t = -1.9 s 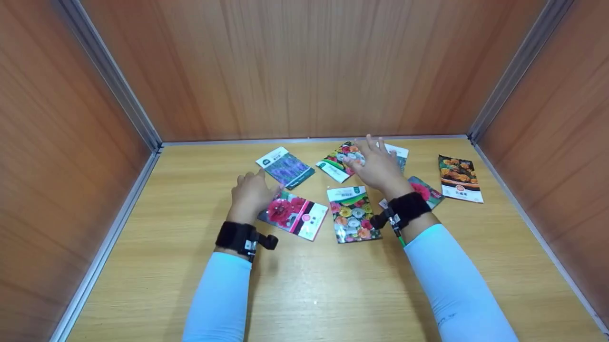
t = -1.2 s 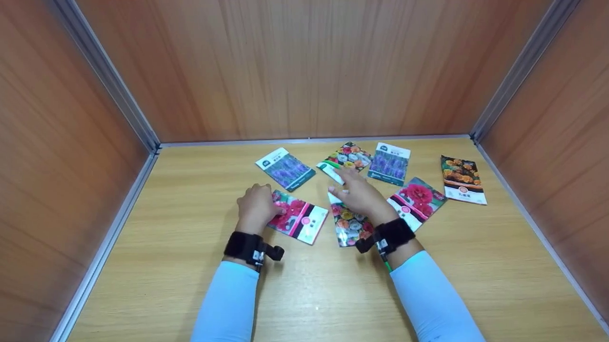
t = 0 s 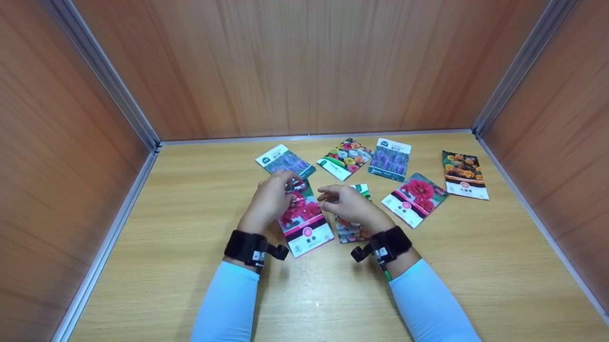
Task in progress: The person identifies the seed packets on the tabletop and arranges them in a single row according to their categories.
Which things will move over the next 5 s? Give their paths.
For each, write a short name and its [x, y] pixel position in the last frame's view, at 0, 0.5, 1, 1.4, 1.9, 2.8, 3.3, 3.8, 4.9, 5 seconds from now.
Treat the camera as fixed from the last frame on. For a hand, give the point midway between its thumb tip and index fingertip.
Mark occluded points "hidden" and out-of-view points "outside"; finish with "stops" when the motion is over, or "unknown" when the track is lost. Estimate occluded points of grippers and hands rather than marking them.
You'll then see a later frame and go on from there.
pink flower seed packet: [303, 218] [305, 202] [316, 174] [322, 163] [319, 162] [317, 159] [318, 158] [310, 159] [247, 193] [247, 193]
left hand: [293, 188] [298, 172] [283, 155] [296, 171] [294, 170] [293, 168] [296, 167] [287, 165] [225, 196] [231, 193]
right hand: [314, 198] [317, 203] [331, 177] [338, 169] [335, 173] [334, 174] [335, 172] [332, 177] [334, 183] [334, 183]

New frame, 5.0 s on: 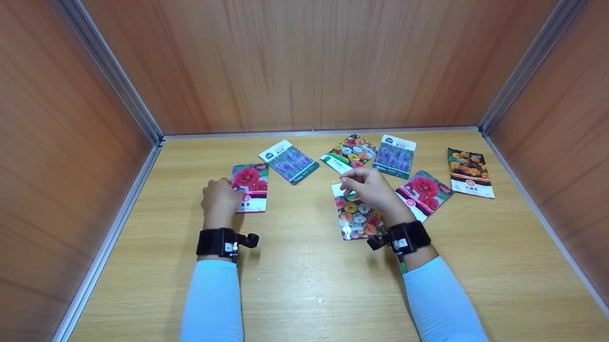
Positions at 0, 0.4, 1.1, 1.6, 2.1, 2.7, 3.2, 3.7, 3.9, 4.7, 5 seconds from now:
pink flower seed packet: [249, 188] [244, 186] [205, 177] [199, 176] [190, 175] [185, 174] stops
left hand: [234, 188] [252, 197] [211, 188] [203, 188] [197, 196] [197, 192] [197, 191] [221, 184] [245, 190] [249, 196] [248, 196]
right hand: [337, 180] [335, 193] [338, 204] [338, 204] [338, 204] [338, 204] [338, 204] [355, 189] [381, 184] [431, 189] [437, 190]

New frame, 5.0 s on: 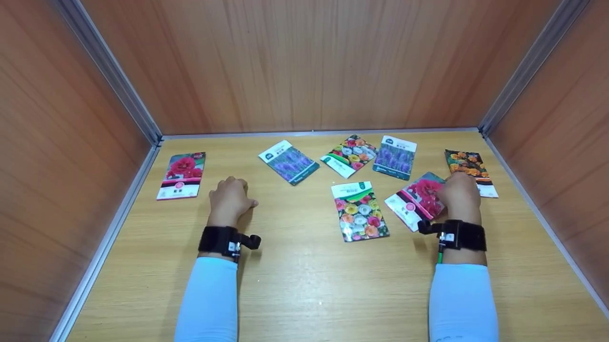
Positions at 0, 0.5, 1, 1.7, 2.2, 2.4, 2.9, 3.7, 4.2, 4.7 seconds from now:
pink flower seed packet: [418, 201] [419, 178] [385, 169] [343, 188] [317, 185] [292, 180] [250, 185] [244, 179] [231, 175] [221, 174]
left hand: [248, 197] [251, 189] [285, 182] [319, 187] [295, 183] [272, 180] [229, 190] [249, 189] [234, 186] [222, 188]
right hand: [437, 192] [435, 156] [397, 149] [352, 163] [346, 169] [345, 178] [350, 203] stops

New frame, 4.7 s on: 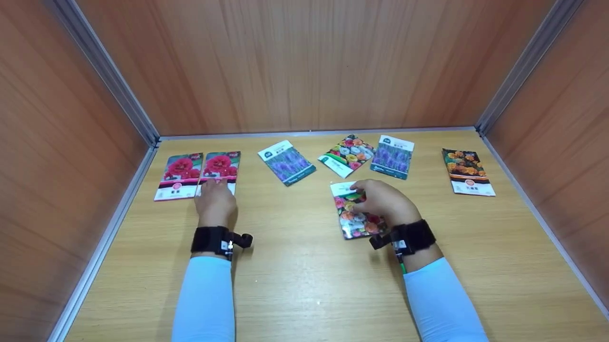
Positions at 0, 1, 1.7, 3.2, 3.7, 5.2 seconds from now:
lavender seed packet: [286, 162] [286, 162] [286, 162] [267, 174] [264, 173] [257, 172]
multicolored flower seed packet: [358, 209] [358, 209] [358, 209] [358, 209] [359, 208] [400, 204]
left hand: [219, 188] [219, 185] [265, 180] [262, 199] [269, 193] [266, 193]
right hand: [346, 200] [346, 203] [345, 202] [344, 200] [360, 182] [382, 206]

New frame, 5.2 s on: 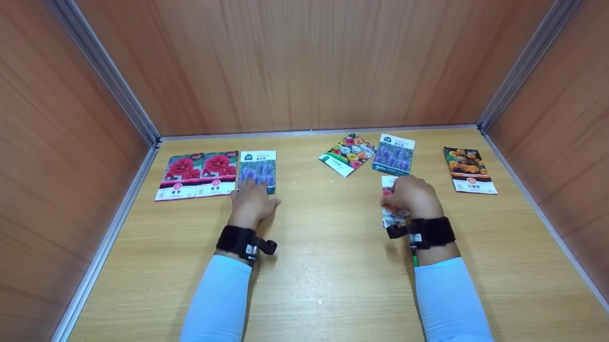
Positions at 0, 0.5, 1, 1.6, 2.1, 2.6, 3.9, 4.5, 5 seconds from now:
lavender seed packet: [393, 155] [393, 155] [393, 155] [393, 155] [393, 155] [393, 155] [360, 198] [320, 204] [306, 196]
multicolored flower seed packet: [402, 202] [405, 204] [405, 204] [405, 204] [419, 207] [453, 209] stops
right hand: [383, 204] [357, 193] [337, 207] [337, 207] [355, 198] [383, 188] [360, 216] [325, 224] [325, 195]

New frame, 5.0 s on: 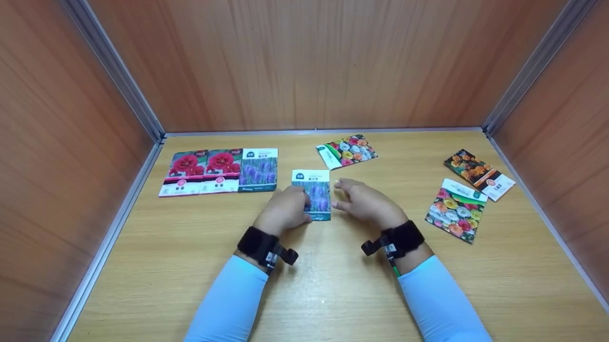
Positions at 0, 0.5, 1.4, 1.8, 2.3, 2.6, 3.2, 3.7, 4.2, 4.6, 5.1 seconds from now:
lavender seed packet: [310, 195] [307, 189] [303, 173] [300, 172] [296, 169] stops
multicolored flower seed packet: [347, 152] [347, 152] [371, 161] [371, 162] [371, 162] [371, 162] [371, 162] [371, 162] [367, 161] [340, 165] [335, 166]
left hand: [307, 214] [303, 209] [303, 191] stops
right hand: [329, 194] [329, 177] [352, 180] [333, 197] [331, 202] [331, 202] [332, 202] [336, 194] [349, 187] [341, 192] [337, 192]

